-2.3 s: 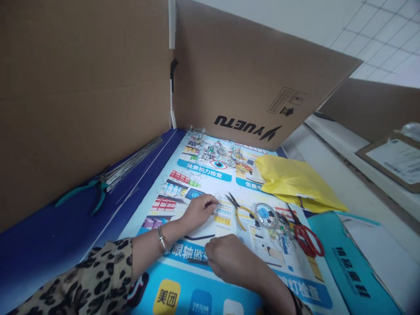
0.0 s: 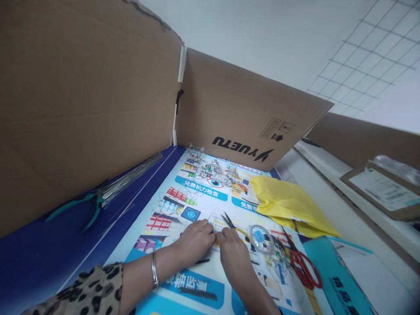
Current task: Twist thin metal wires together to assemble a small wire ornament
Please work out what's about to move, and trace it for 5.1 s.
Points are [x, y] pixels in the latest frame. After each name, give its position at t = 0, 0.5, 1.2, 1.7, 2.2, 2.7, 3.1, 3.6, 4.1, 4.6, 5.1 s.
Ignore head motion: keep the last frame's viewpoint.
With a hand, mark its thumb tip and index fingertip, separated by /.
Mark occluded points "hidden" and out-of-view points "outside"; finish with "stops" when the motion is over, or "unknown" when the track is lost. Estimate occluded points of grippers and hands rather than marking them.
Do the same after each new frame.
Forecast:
bundle of short cut wires: [199, 293] [199, 293] [199, 293] [199, 293] [199, 293] [199, 293] [199, 293] [199, 293] [199, 293] [190, 303] [192, 307]
left hand: [213, 240]/[210, 242] [210, 239]/[209, 242] [209, 233]/[210, 237] [208, 228]/[212, 234] [210, 226]/[216, 229] [212, 227]/[214, 228] [213, 227]/[213, 225] [209, 221]/[212, 216] [208, 219]/[212, 218] [210, 223]/[215, 225] [211, 226]/[215, 229]
right hand: [224, 242]/[217, 243] [224, 242]/[215, 242] [224, 237]/[215, 237] [223, 236]/[217, 233] [218, 230]/[216, 230] [216, 231]/[215, 229] [215, 229]/[215, 227] [224, 223]/[226, 215] outside/[192, 286] [197, 303]/[196, 297] [199, 295]/[198, 295]

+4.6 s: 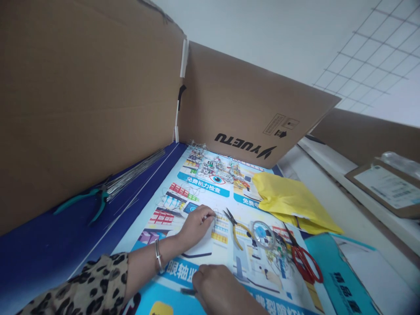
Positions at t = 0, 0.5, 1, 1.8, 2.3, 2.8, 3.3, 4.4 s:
small silver wire ornament: [217, 217] [218, 219] [219, 221] [220, 227] [219, 224] stops
bundle of short cut wires: [193, 292] [195, 296] [200, 297] stops
left hand: [212, 218]/[217, 220] [213, 221]/[217, 223] [214, 223]/[218, 227] [214, 233]/[218, 234] [214, 232]/[214, 234] stops
right hand: [199, 294]/[198, 288] [201, 286]/[201, 286] [203, 283]/[206, 288] [228, 234]/[226, 239] [230, 233]/[223, 237] [228, 235]/[221, 239] [227, 238]/[219, 238] [226, 236]/[219, 234]

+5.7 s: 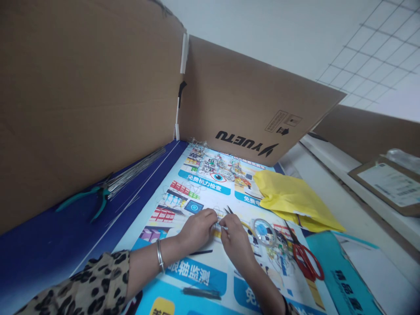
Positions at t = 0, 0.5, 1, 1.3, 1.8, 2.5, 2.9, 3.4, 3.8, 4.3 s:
small silver wire ornament: [219, 223] [218, 223] [218, 223] [218, 222] [218, 221] [217, 221] [219, 219] [216, 217] [217, 213] [219, 214]
bundle of short cut wires: [201, 293] [201, 293] [201, 293] [201, 293] [201, 293] [201, 293] [201, 293] [201, 293] [201, 293] [189, 291]
left hand: [210, 222]/[217, 227] [210, 221]/[218, 226] [211, 222]/[216, 225] [213, 221]/[216, 224] [213, 221]/[216, 223] [213, 224]/[216, 225] [214, 220]/[216, 221] [213, 214]/[216, 211] [212, 213]/[216, 209] [213, 216]/[218, 216]
right hand: [226, 230]/[220, 227] [225, 228]/[221, 226] [224, 228]/[222, 227] [222, 228]/[221, 226] [217, 227]/[220, 224] [215, 227]/[220, 224] [217, 225]/[221, 223] [218, 227]/[215, 226] [192, 297]/[198, 266] [195, 291]/[195, 285]

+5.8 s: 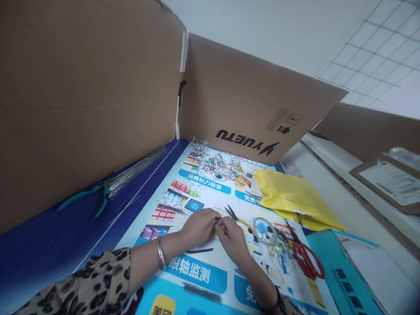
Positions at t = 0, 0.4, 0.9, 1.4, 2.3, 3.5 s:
left hand: [214, 221]/[222, 222] [214, 221]/[215, 225] [210, 223]/[217, 225] [206, 221]/[219, 220] [212, 223]/[213, 226] [213, 227]/[212, 230]
right hand: [220, 225]/[219, 230] [220, 224]/[218, 226] [232, 225]/[230, 228] [196, 274]/[193, 278] [222, 228]/[218, 226] [222, 230]/[217, 231]

